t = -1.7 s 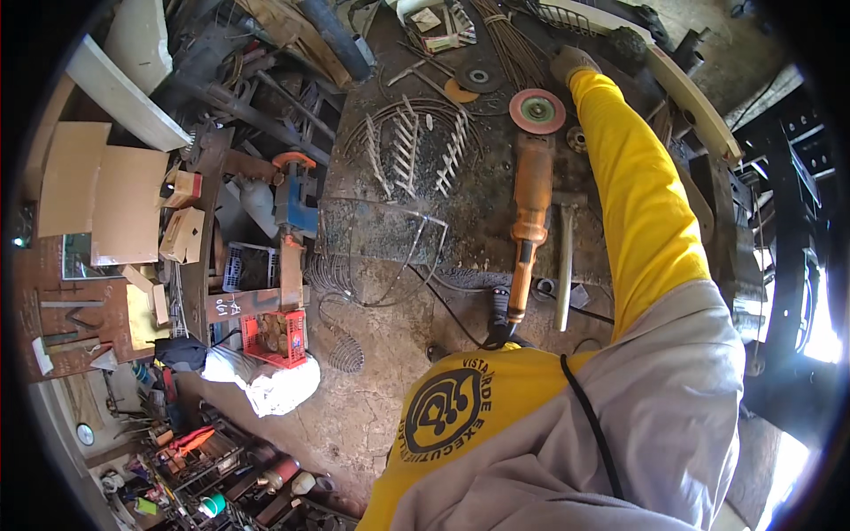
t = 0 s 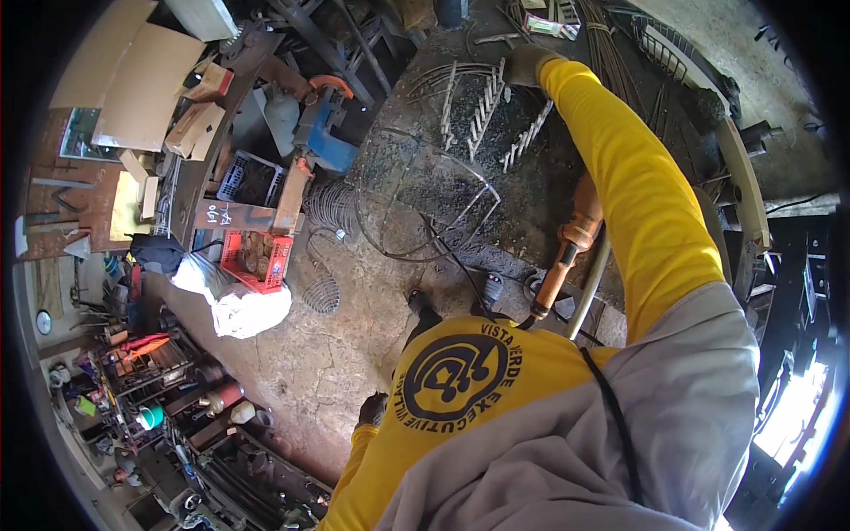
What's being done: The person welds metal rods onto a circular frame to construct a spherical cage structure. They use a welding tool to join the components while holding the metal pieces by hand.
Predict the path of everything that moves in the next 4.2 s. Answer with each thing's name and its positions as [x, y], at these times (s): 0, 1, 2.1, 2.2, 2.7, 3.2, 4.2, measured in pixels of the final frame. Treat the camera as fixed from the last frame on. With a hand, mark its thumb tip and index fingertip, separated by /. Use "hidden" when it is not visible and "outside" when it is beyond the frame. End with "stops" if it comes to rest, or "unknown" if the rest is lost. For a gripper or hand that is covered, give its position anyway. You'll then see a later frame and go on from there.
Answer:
curved copper-brown metal rod: hidden hidden [439, 132] [448, 131] [447, 137] [453, 145] [455, 150]
left hand: [387, 392]/[386, 397] [375, 374]/[375, 382] [355, 159]/[365, 159] [366, 153]/[376, 155] [365, 160]/[366, 143] [365, 159]/[368, 140] [366, 148]/[369, 136]
right hand: [514, 73]/[518, 70] [537, 5]/[539, 8] [497, 222]/[515, 201] [496, 224]/[520, 205] [498, 208]/[511, 198] [510, 212]/[521, 205] [507, 215]/[515, 206]

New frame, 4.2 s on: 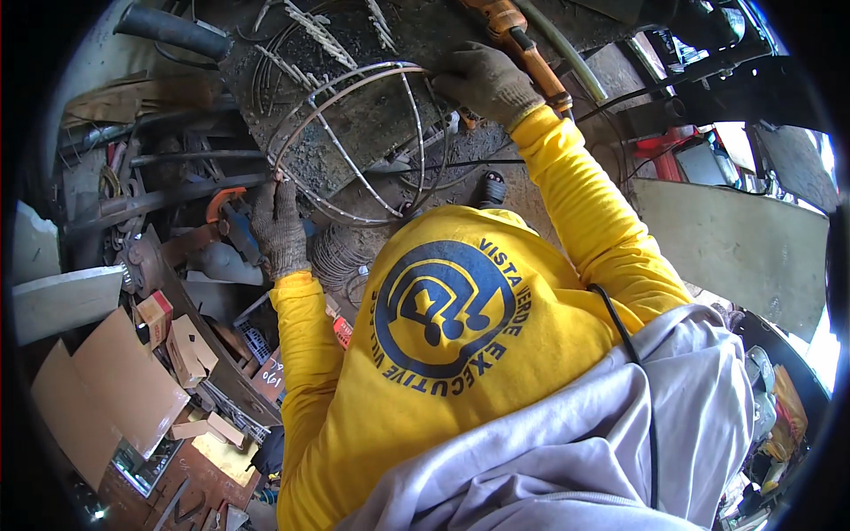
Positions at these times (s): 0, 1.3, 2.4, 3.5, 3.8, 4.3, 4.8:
curved copper-brown metal rod: [343, 93] [341, 103] [338, 102] [313, 112] [333, 104] [339, 99] [345, 103]
left hand: [287, 183]/[278, 176] [298, 181]/[285, 175] [291, 179]/[283, 173] [262, 187]/[257, 185] [279, 177]/[272, 172] [290, 175]/[282, 170] [295, 172]/[285, 169]
right hand: [441, 79]/[437, 69] [445, 81]/[445, 70] [460, 67]/[448, 51] [429, 101]/[425, 73] [427, 84]/[422, 65] [434, 79]/[432, 66] [438, 78]/[435, 66]

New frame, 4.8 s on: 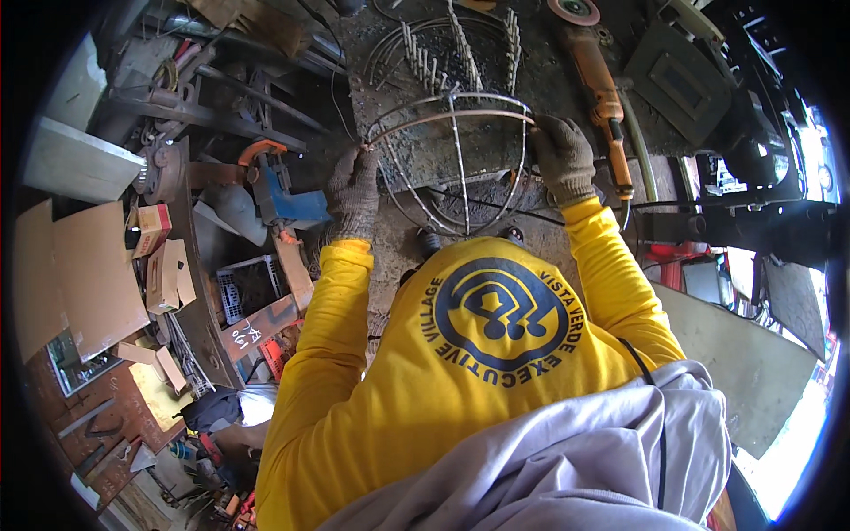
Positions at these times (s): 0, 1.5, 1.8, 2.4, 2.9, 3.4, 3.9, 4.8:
curved copper-brown metal rod: [449, 114] [461, 113] [464, 110] [488, 111] [485, 109] [482, 113] [479, 114] outside
left hand: [372, 153]/[360, 146] [423, 125]/[421, 108] [420, 124]/[418, 107] [394, 126]/[389, 112] [385, 124]/[379, 110] [373, 132]/[364, 120] [374, 135]/[364, 117] [365, 15]/[364, 16]
right hand: [536, 131]/[537, 120] [536, 132]/[538, 120] [541, 135]/[542, 118] [602, 208]/[597, 193] [536, 210]/[537, 178] [514, 198]/[517, 159] [516, 196]/[513, 163] [558, 111]/[565, 101]

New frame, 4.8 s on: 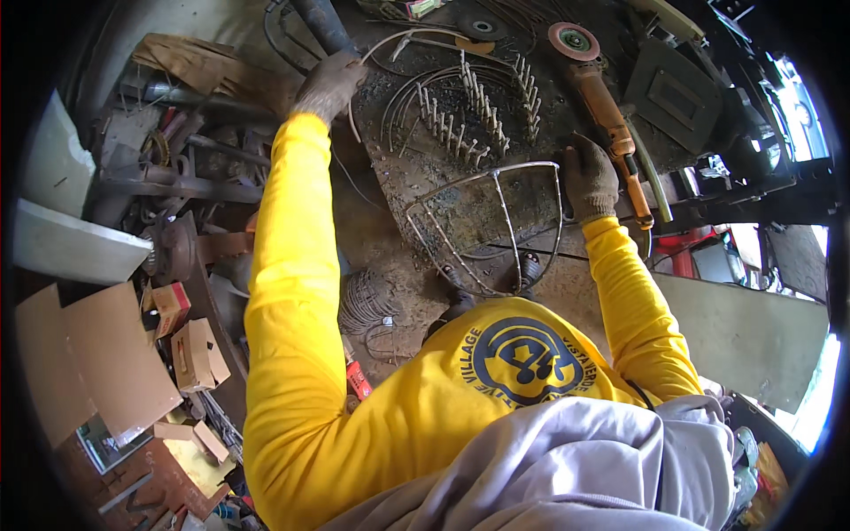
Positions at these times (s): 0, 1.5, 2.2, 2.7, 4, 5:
curved copper-brown metal rod: [409, 33] [456, 41] stops
curved gray metal rod: hidden [417, 29] [495, 163] [461, 172] [478, 173] [471, 173]
left hand: [359, 72]/[358, 73] [377, 56]/[376, 52] [438, 199]/[438, 178] [376, 237]/[364, 217] [373, 226]/[363, 217] [378, 218]/[368, 209]
right hand: [569, 149]/[572, 137] [564, 147]/[567, 139] [567, 156]/[561, 141] [549, 169]/[543, 156] [563, 207]/[564, 193] [562, 188]/[564, 170]

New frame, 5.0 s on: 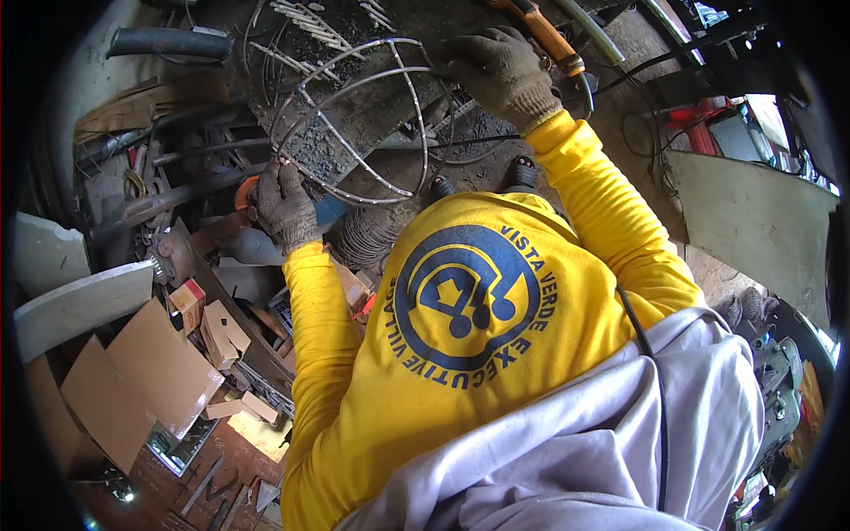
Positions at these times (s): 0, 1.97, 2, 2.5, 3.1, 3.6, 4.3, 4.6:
curved gray metal rod: [348, 88] [324, 68] [320, 68] [318, 55] [350, 140] [427, 348] [323, 81] [344, 83]
left hand: [286, 165]/[281, 159] [283, 161]/[275, 161] [281, 164]/[274, 163] [263, 202]/[267, 192] [259, 279]/[275, 252] [295, 375]/[313, 355] [286, 161]/[280, 151] [298, 154]/[290, 147]
right hand: [456, 61]/[453, 41] [428, 52]/[433, 39] [431, 54]/[434, 41] [485, 70]/[462, 67] [525, 118]/[522, 138] [595, 327]/[585, 330] [421, 51]/[416, 39] [429, 54]/[430, 43]

